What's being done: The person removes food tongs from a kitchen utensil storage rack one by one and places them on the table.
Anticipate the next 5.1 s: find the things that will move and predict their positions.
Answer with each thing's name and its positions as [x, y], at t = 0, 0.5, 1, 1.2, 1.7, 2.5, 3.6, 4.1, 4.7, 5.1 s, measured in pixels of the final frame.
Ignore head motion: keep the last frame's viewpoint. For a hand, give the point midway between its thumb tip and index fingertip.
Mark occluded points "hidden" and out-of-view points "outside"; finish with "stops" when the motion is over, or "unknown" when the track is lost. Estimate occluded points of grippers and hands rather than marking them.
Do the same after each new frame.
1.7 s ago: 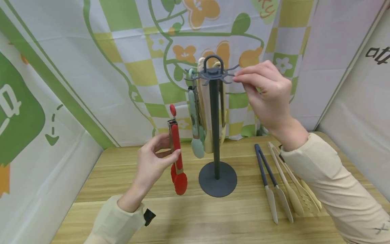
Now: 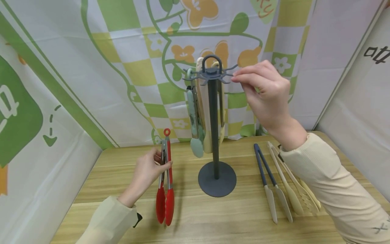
red-tipped steel tongs: [169, 178] [169, 183] [171, 186] [171, 187] [172, 187] [173, 186] stops
left hand: [164, 160] [163, 164] [165, 168] [166, 170] [168, 170] [168, 170] [170, 171] [171, 171] [171, 171] [175, 156]

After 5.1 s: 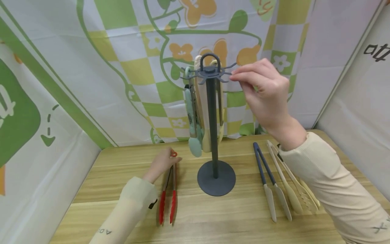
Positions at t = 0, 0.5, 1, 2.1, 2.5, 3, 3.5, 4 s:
left hand: [174, 156] [180, 135] [185, 132] [191, 128] [191, 130] [191, 131] [189, 129] [188, 126]

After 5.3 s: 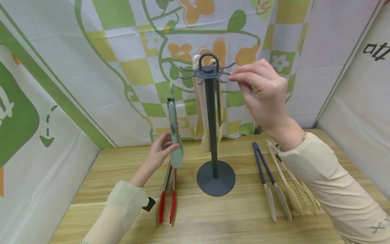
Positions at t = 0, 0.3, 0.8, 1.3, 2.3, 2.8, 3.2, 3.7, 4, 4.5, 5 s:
mint green tongs: [174, 130] [172, 134] [167, 141] [162, 147] [157, 157] [154, 163] [153, 169] [151, 175] [151, 178] [150, 181] [151, 183]
left hand: [174, 138] [170, 141] [165, 146] [160, 151] [153, 159] [151, 165] [149, 170] [149, 176] [148, 179] [147, 182] [148, 185]

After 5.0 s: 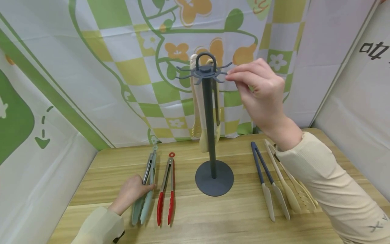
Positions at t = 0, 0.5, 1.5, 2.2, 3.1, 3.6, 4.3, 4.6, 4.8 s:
mint green tongs: [149, 184] [150, 186] [152, 186] [152, 188] [155, 161] stops
left hand: [146, 186] [147, 188] [149, 189] [149, 189] [163, 165] [175, 151] [187, 136] [189, 132] [190, 129]

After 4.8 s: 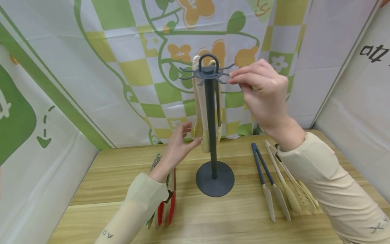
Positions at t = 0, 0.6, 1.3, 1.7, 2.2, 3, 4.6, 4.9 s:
cream plastic tongs: [202, 106] [202, 107] [202, 106] [202, 106] [202, 105] [200, 100] [188, 125] [188, 129]
left hand: [192, 130] [196, 125] [197, 119] [197, 118] [197, 118] [196, 114] [187, 134] [186, 139]

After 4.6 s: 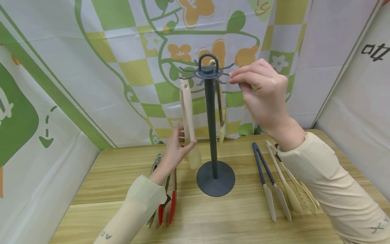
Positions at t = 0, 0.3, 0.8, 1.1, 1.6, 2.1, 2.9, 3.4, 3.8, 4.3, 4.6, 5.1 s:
cream plastic tongs: [188, 124] [188, 129] [186, 136] [183, 139] [178, 143] [171, 146] [162, 151] [153, 154] [146, 158] [139, 164] [133, 168] [129, 174]
left hand: [187, 134] [186, 138] [182, 145] [180, 147] [175, 151] [168, 153] [159, 157] [149, 160] [142, 163] [135, 168] [130, 170] [125, 175]

